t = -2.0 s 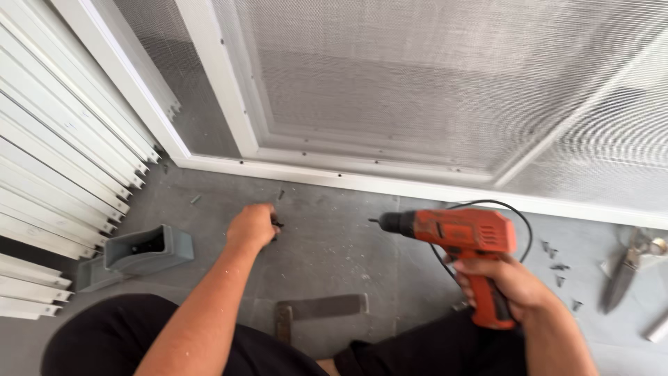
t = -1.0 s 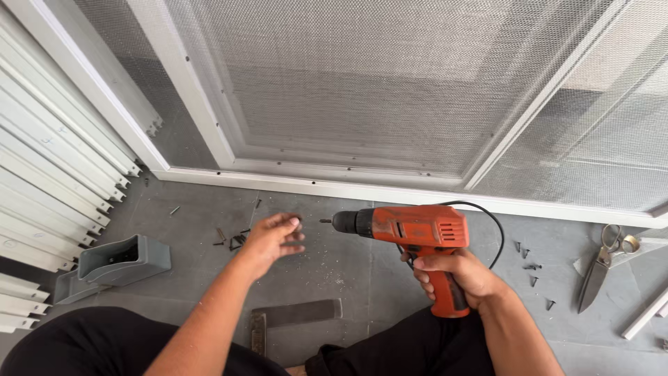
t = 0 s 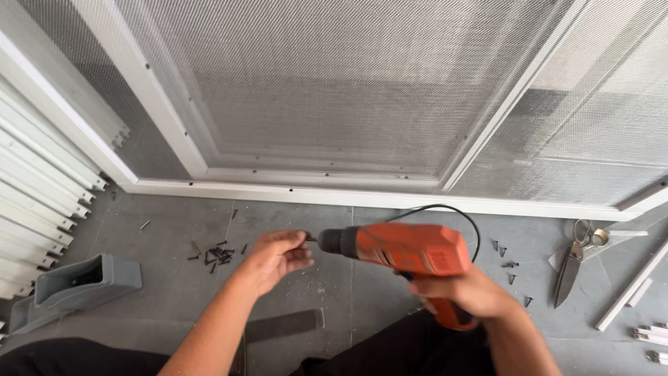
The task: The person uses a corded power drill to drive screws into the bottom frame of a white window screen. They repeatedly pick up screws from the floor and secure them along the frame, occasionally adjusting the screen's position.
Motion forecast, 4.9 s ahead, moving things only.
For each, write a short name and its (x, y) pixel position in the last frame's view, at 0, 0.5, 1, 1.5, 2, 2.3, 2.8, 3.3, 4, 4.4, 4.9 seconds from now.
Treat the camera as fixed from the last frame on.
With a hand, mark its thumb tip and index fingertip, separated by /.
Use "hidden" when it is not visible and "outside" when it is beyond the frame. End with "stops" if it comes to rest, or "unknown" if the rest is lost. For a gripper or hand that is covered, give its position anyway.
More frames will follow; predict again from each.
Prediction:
orange corded power drill: (407, 249) (560, 233) (526, 182) (499, 152) (499, 140) (501, 140) (499, 139) (497, 137) stops
small black screw: (308, 238) (452, 212) (437, 197) hidden hidden hidden hidden hidden hidden hidden hidden
left hand: (300, 236)/(305, 240) (445, 218)/(451, 216) (438, 206)/(442, 201) (449, 139)/(451, 137) (509, 100)/(507, 116) (504, 105)/(506, 117) (498, 105)/(504, 117) (494, 103)/(501, 113) (490, 103)/(497, 114) stops
right hand: (414, 288)/(404, 260) (564, 276)/(565, 241) (536, 218)/(516, 189) (515, 187)/(514, 185) (512, 176)/(527, 178) (515, 177)/(526, 177) (513, 175)/(524, 174) (512, 173)/(524, 171) (511, 171)/(518, 169) (509, 170)/(512, 169) (509, 169)/(509, 168)

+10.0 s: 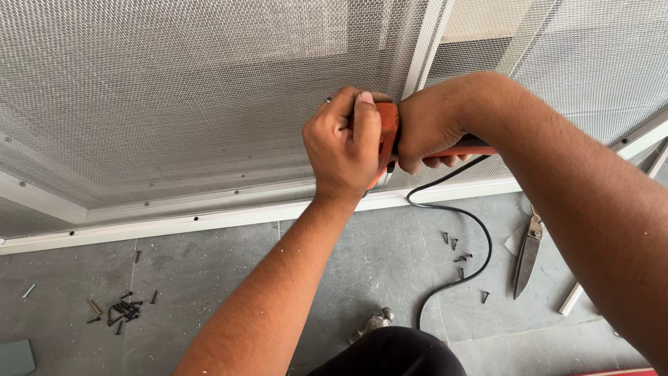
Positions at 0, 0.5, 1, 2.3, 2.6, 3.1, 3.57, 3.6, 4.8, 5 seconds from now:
orange corded power drill: (387, 133) (384, 134) (381, 143) (454, 174) (486, 179) (460, 170) (435, 166) (433, 164) (426, 159) (424, 160)
left hand: (366, 98)/(381, 107) (363, 97)/(379, 106) (365, 101)/(380, 111) (447, 205)/(412, 155) (345, 212)/(343, 206) (342, 196)/(349, 213) (333, 191)/(345, 205) stops
right hand: (419, 172)/(430, 167) (419, 171)/(427, 168) (421, 174)/(430, 171) (510, 208)/(489, 187) (519, 212)/(489, 178) (490, 193)/(461, 160) (477, 184)/(447, 151) (476, 183)/(446, 149) (465, 170)/(435, 139) (458, 169)/(429, 138)

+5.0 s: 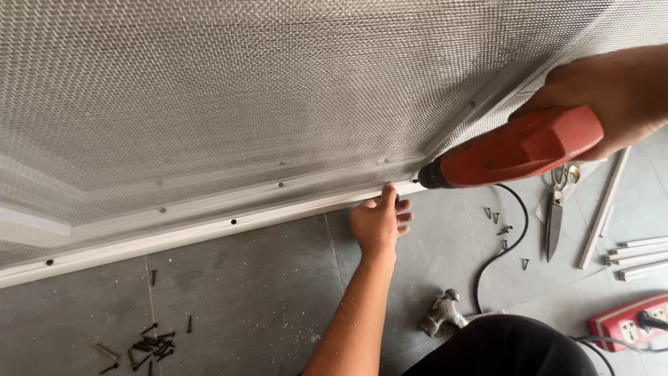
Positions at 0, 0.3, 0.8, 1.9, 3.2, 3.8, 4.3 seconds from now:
orange corded power drill: (514, 149) (509, 151) (506, 152) (527, 122) (520, 191) (501, 245) (507, 289)
left hand: (393, 184)/(400, 199) (393, 185)/(398, 200) (391, 185)/(396, 200) (615, 103)/(568, 110) (509, 154)/(497, 153) (395, 223)/(396, 186) (421, 197)/(404, 192)
right hand: (564, 158)/(515, 126) (558, 160)/(511, 126) (557, 160)/(509, 126) (533, 161)/(526, 146) (564, 224)/(548, 199) (504, 281)/(502, 270) (513, 325)/(517, 293)

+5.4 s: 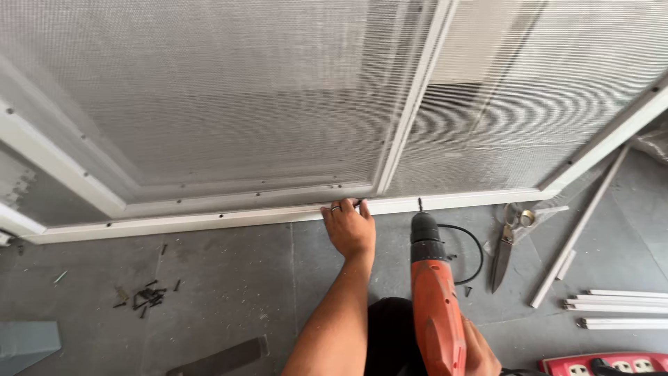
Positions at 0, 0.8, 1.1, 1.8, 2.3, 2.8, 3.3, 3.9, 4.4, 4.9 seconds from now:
orange corded power drill: (435, 308) (401, 299) (396, 297) (381, 325) (384, 325) (413, 294) (435, 191) (403, 153) (396, 149) (398, 148)
small black screw: (358, 203) (230, 236) stops
small black screw: hidden (161, 251) (169, 249) (317, 216) (322, 218) (345, 214) (368, 203) hidden hidden hidden
left hand: (364, 202)/(355, 204) (164, 253)/(153, 247) (169, 250)/(164, 250) (309, 214)/(319, 217) (315, 211)/(324, 214) (339, 210)/(344, 213) (369, 210)/(373, 207) (406, 118)/(404, 125) (388, 118)/(396, 129) (387, 117)/(398, 129)
right hand: (452, 324)/(460, 309) (404, 315)/(417, 288) (408, 315)/(415, 287) (393, 332)/(399, 298) (396, 331)/(400, 296) (436, 326)/(431, 288) (444, 225)/(456, 217) (416, 186)/(416, 186) (420, 180)/(428, 180) (422, 179)/(432, 178)

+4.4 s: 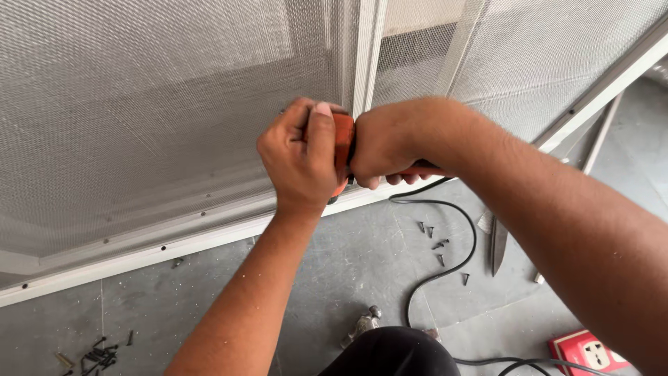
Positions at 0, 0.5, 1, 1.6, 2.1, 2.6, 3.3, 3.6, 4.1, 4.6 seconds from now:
orange corded power drill: (341, 146) (343, 145) (346, 146) (345, 147) (401, 203) (438, 302) (422, 300) (420, 303) (414, 366) outside
small black screw: hidden hidden hidden hidden hidden hidden (97, 323) (123, 301) (302, 245) (331, 233)
left hand: (320, 107)/(336, 119) (319, 105)/(339, 119) (325, 106)/(342, 118) (323, 109)/(340, 123) (287, 210)/(291, 203) (56, 350)/(55, 340) (92, 333)/(96, 321) (135, 302)/(131, 295) (291, 250)/(309, 238) (319, 223)/(332, 231)
right hand: (379, 183)/(390, 180) (381, 181)/(395, 177) (386, 182)/(399, 177) (383, 182)/(394, 174) (435, 244)/(443, 220) (424, 344)/(451, 339) (419, 342)/(439, 322) (419, 345)/(437, 320) outside/(442, 361) outside

